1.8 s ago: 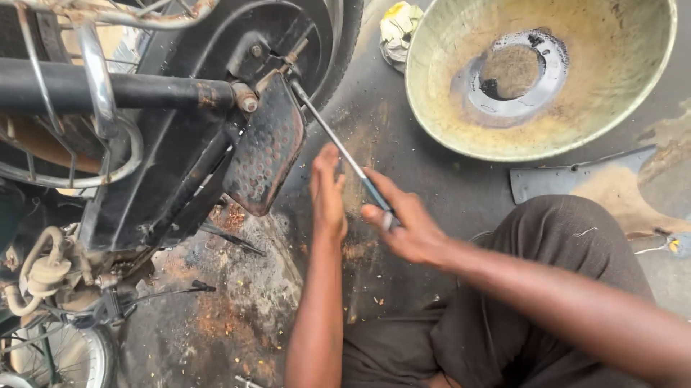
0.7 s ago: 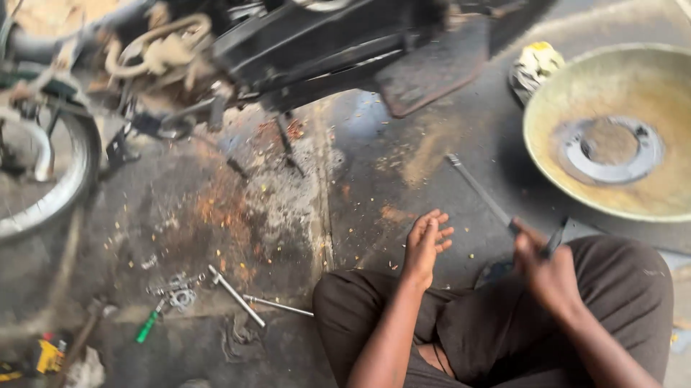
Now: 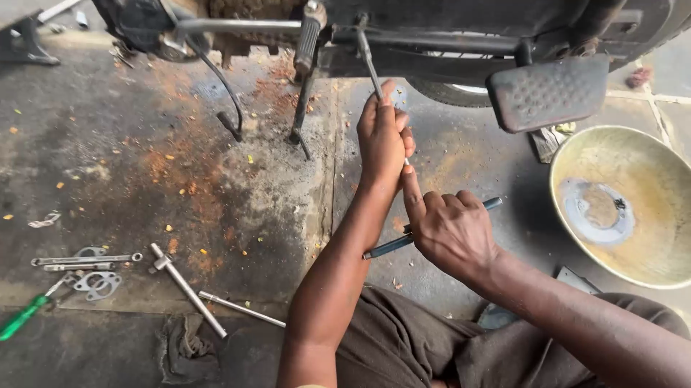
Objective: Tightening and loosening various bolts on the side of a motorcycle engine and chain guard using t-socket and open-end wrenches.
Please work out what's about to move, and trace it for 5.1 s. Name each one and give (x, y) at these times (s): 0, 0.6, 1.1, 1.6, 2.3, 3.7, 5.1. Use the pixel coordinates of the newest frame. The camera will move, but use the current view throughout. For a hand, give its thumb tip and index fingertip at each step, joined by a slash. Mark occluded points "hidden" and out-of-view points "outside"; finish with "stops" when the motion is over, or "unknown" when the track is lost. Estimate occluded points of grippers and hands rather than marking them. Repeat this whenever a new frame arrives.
T-socket wrench with blue handle: (402, 151) (403, 148) (400, 147) (391, 143) (374, 130) (365, 150) (392, 149)
left hand: (385, 99)/(397, 82) (389, 93)/(398, 77) (389, 94)/(395, 81) (386, 98)/(397, 93) (366, 207)/(360, 205) (403, 222)/(392, 224) (389, 213)/(306, 172)
right hand: (425, 213)/(414, 166) (421, 206)/(413, 157) (423, 208)/(408, 158) (390, 211)/(396, 156) (401, 215)/(497, 135) (361, 133)/(365, 117) (387, 219)/(395, 188)

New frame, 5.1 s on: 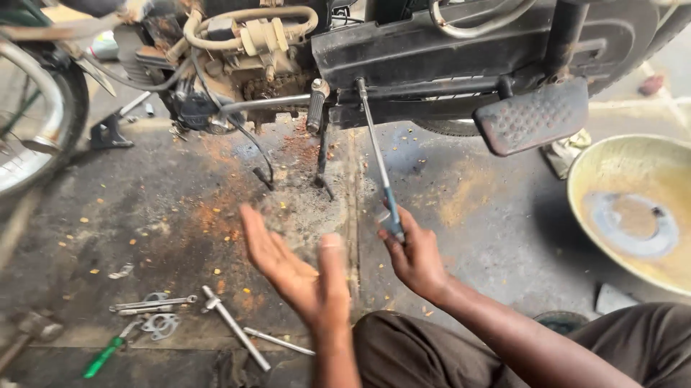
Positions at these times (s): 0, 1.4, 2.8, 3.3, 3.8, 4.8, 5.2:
T-socket wrench with blue handle: (381, 167) (364, 161) (353, 165) (376, 160) (322, 170) (389, 160) (367, 161)
left hand: (358, 230)/(278, 202) (360, 258)/(374, 250) (379, 191)/(390, 186) unknown
right hand: (383, 234)/(389, 203) (365, 130)/(348, 145) (351, 236)/(355, 215) (387, 226)/(384, 215) (301, 243)/(302, 234) (382, 237)/(390, 212) (354, 246)/(345, 244)

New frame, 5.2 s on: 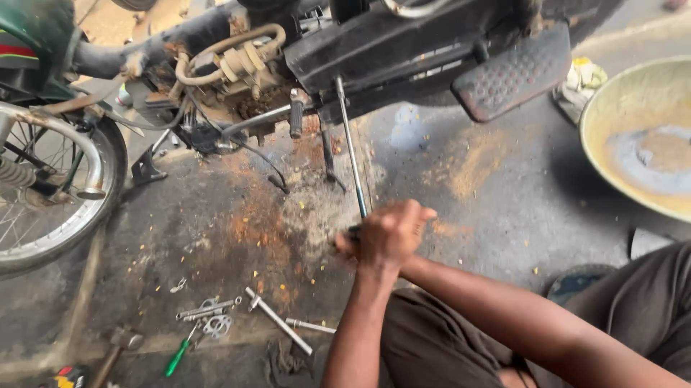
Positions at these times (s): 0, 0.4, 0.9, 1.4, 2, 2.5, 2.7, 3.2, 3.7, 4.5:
T-socket wrench with blue handle: (355, 167) (352, 168) (357, 159) (345, 148) (339, 166) (340, 156) (343, 162) (349, 168) (340, 172) (331, 156)
left hand: (429, 210)/(412, 221) (389, 226)/(381, 236) (325, 237)/(331, 226) (315, 194)/(332, 184) (339, 265)/(314, 262) (299, 245)/(321, 237) (303, 231)/(319, 218) (330, 221)/(334, 215) (319, 269)/(331, 269) (343, 232)/(339, 229)
right hand: (358, 246)/(351, 246) (370, 243)/(371, 200) (376, 194)/(372, 200) (394, 224)/(402, 195) (304, 225)/(292, 237) (317, 237)/(313, 233) (324, 244)/(334, 218) (366, 252)/(371, 239) (307, 222)/(302, 231) (395, 223)/(399, 194)

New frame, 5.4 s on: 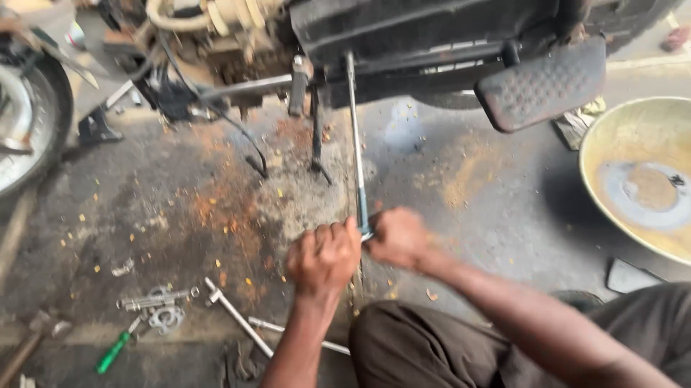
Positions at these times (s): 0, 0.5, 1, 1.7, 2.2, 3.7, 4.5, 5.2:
T-socket wrench with blue handle: (357, 153) (358, 145) (356, 153) (362, 157) (361, 153) (397, 155) (392, 155) (367, 162)
left hand: (341, 210)/(332, 229) (327, 232)/(325, 220) (289, 255)/(332, 243) (389, 247)/(384, 247) (458, 217)/(414, 228) (391, 134)/(373, 110) (339, 148)/(353, 125) (325, 245)/(370, 244)
right hand: (370, 229)/(378, 231) (354, 229)/(363, 226) (370, 250)/(370, 241) (334, 246)/(349, 252) (349, 220)/(340, 226) (396, 166)/(397, 149) (383, 157)/(381, 151) (375, 142)/(361, 147)

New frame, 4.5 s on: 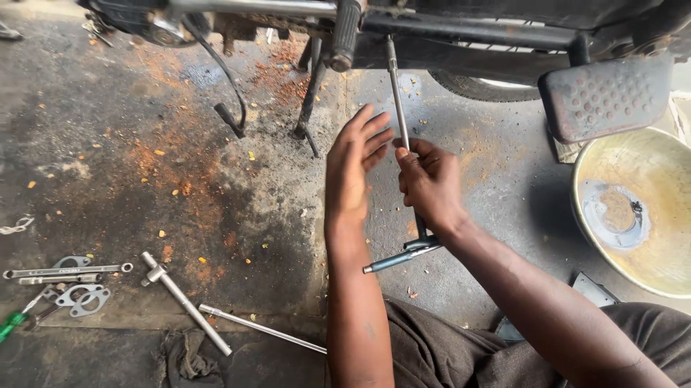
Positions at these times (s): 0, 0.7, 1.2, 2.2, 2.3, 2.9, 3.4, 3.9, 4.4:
T-socket wrench with blue handle: (407, 151) (390, 156) (404, 160) (390, 159) (390, 160) (392, 151) (394, 152) (395, 152) (388, 225)
left hand: (357, 132)/(370, 107) (336, 251)/(381, 252) (384, 253)/(411, 257) (484, 238)/(462, 207) (482, 233)/(456, 193) (413, 260)/(424, 223) (373, 165)/(385, 170) (310, 220)/(335, 217) (337, 229)/(366, 234)
right hand: (399, 152)/(393, 144) (396, 132)/(374, 135) (390, 244)/(405, 233) (405, 246)/(416, 175) (373, 233)/(388, 160) (436, 246)/(407, 223) (412, 245)/(414, 232) (444, 231)/(442, 214) (385, 215)/(388, 199)

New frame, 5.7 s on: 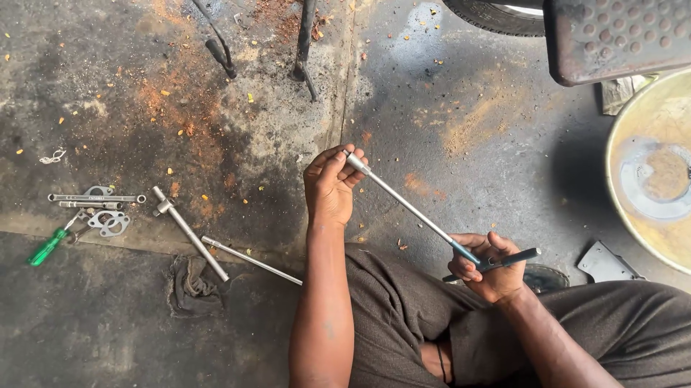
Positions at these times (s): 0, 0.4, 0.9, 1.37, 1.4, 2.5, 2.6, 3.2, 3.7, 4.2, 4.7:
T-socket wrench with blue handle: (423, 220) (412, 219) (413, 212) (414, 211) (414, 210) (428, 185) stops
small metal bolt: (345, 153) (316, 148) hidden hidden hidden outside outside outside (435, 374) (440, 206) (419, 166)
left hand: (342, 154)/(348, 146) (319, 145)/(326, 142) (316, 103)/(313, 98) (318, 96)/(315, 99) (317, 96)/(314, 99) outside outside outside (423, 369)/(421, 351) (429, 205)/(427, 200) (417, 178)/(417, 168)
right hand: (496, 234)/(453, 238) (484, 239)/(441, 238) (427, 252)/(431, 226) (428, 254)/(433, 230) (428, 254)/(432, 230) (462, 272)/(457, 256) (456, 358)/(448, 342) outside outside (454, 213)/(450, 217) (429, 163)/(428, 162)

